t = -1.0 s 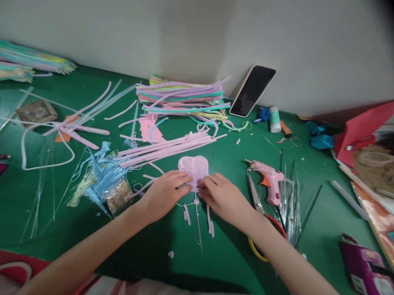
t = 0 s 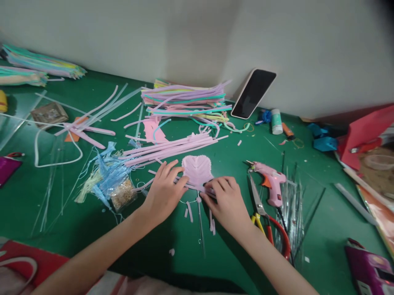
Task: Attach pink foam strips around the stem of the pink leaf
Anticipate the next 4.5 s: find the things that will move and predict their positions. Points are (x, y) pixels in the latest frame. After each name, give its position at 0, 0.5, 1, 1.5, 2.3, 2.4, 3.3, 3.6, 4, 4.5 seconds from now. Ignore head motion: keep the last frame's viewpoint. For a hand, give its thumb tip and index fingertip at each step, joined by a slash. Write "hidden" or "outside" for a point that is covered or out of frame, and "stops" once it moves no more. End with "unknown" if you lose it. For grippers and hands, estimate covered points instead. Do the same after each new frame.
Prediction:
pink leaf with wire stem: (198, 171) (199, 175) (208, 177) (206, 177) (203, 171) stops
left hand: (185, 185)/(187, 182) (180, 182)/(184, 185) (188, 189)/(193, 188) (191, 213)/(195, 188) (180, 196)/(178, 166) (194, 211)/(194, 181) (211, 243)/(216, 211) (211, 245)/(208, 200) (214, 235)/(206, 192) (216, 238)/(207, 193)
right hand: (204, 193)/(207, 190) (206, 193)/(207, 198) (205, 198)/(204, 203) (219, 203)/(215, 202) (234, 195)/(229, 201) (234, 196)/(230, 201) (225, 189)/(227, 191) (225, 192)/(221, 184) (208, 210)/(215, 187) (201, 221)/(212, 191)

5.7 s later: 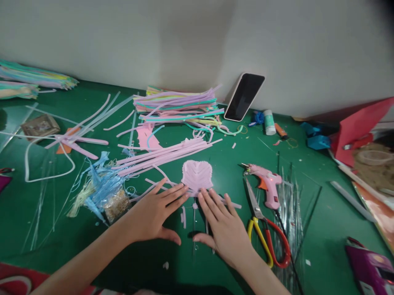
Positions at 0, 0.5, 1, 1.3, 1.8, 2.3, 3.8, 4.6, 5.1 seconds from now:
long pink foam strip: hidden hidden hidden hidden hidden (193, 148) (200, 174) (272, 216) (274, 219)
left hand: (181, 245)/(193, 196) (177, 233)/(189, 194) (170, 166)/(172, 160) (170, 155)/(169, 156) (174, 156)/(173, 155) (180, 155)/(178, 153) (186, 174)/(188, 175) (194, 208)/(185, 208) (190, 199)/(193, 198)
right hand: (193, 232)/(197, 195) (185, 236)/(189, 197) (182, 246)/(189, 195) (186, 239)/(195, 195) (188, 225)/(196, 195) (223, 207)/(219, 195) (209, 186)/(207, 179) (251, 212)/(244, 209) (256, 208)/(251, 205)

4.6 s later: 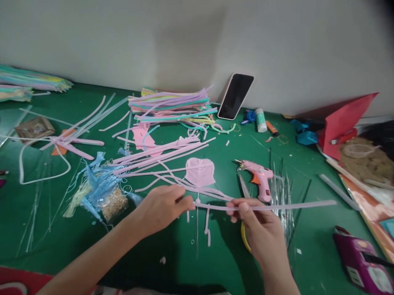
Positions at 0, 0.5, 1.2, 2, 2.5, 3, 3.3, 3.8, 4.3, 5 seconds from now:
long pink foam strip: (262, 207) (265, 210) (247, 197) (243, 197) (243, 201) (224, 199) (212, 198) (203, 194) (198, 191) (196, 192)
left hand: (189, 204)/(180, 204) (186, 196)/(188, 194) (185, 193)/(185, 195) (181, 196)/(184, 193) (179, 196)/(182, 196) (182, 194)/(182, 187) (175, 194)/(173, 181) (164, 188)/(162, 180) (181, 186)/(182, 183) (195, 194)/(193, 198)
right hand: (243, 204)/(237, 203) (248, 201)/(245, 199) (225, 192)/(223, 190) (228, 191)/(221, 196) (226, 197)/(222, 201) (210, 196)/(205, 200) (204, 196)/(201, 197) (225, 192)/(221, 192) (217, 193)/(213, 177) (208, 203)/(196, 178)

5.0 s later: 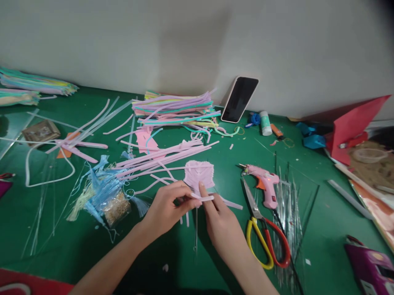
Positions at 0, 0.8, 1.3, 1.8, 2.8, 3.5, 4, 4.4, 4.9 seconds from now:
long pink foam strip: (200, 197) (201, 200) (203, 203) (202, 209) (199, 197) (203, 206) (199, 202) (198, 201) (195, 199)
left hand: (199, 200)/(197, 203) (191, 201)/(191, 201) (172, 207)/(195, 204) (178, 210)/(193, 201) (192, 221)/(194, 219) (199, 205)/(205, 205) (195, 197)/(196, 195) (197, 205)/(195, 204) (191, 199)/(193, 200)
right hand: (212, 209)/(199, 184) (215, 200)/(213, 201) (218, 204)/(216, 208) (234, 214)/(216, 211) (216, 220)/(202, 212) (198, 215)/(197, 193) (212, 203)/(206, 201) (222, 206)/(205, 200) (197, 202)/(193, 197)

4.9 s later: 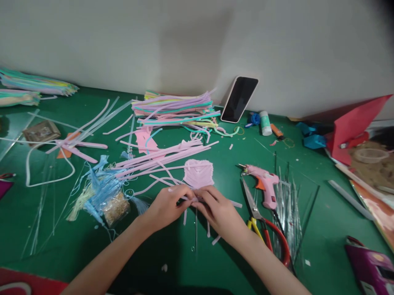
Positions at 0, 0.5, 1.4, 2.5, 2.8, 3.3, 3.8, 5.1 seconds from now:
long pink foam strip: (194, 199) (186, 196) (194, 196) (193, 198) (193, 199) (189, 201) (187, 199) (209, 207)
left hand: (190, 199)/(192, 201) (172, 194)/(176, 195) (184, 198)/(190, 194) (182, 200)/(184, 207) (182, 199)/(183, 207) (166, 197)/(169, 204) (143, 191)/(140, 200) (189, 196)/(193, 202)
right hand: (196, 202)/(192, 197) (196, 199)/(192, 201) (208, 198)/(195, 196) (207, 202)/(201, 207) (207, 202)/(201, 207) (208, 200)/(203, 207) (208, 200)/(203, 206) (239, 207)/(233, 205)

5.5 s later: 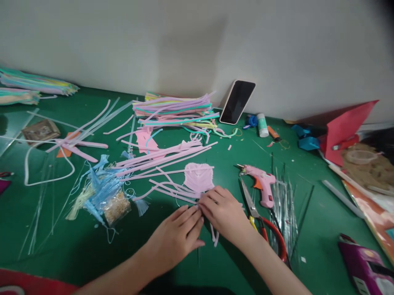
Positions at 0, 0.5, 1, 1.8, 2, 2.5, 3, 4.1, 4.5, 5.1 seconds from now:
pink leaf with wire stem: (199, 177) (196, 176) (199, 177) (201, 178) (200, 178) (200, 178) (202, 179) (202, 181) (202, 183) (206, 187)
long pink foam strip: (194, 201) (192, 195) (191, 195) (194, 195) (193, 195) (192, 194) (203, 198) (206, 206) (206, 208) (208, 214)
left hand: (203, 239)/(203, 221) (206, 246)/(204, 222) (201, 247)/(204, 224) (201, 246)/(203, 223) (202, 247)/(204, 223) (201, 246)/(203, 225) (201, 223)/(202, 200) (212, 234)/(208, 200) (208, 236)/(207, 203) (206, 239)/(208, 206)
right hand: (202, 203)/(201, 205) (201, 195)/(201, 198) (201, 196)/(197, 197) (211, 213)/(199, 197) (209, 215)/(197, 198) (207, 219)/(193, 199) (215, 223)/(207, 202) (215, 207)/(216, 201) (217, 214)/(220, 215) (218, 227)/(225, 229)

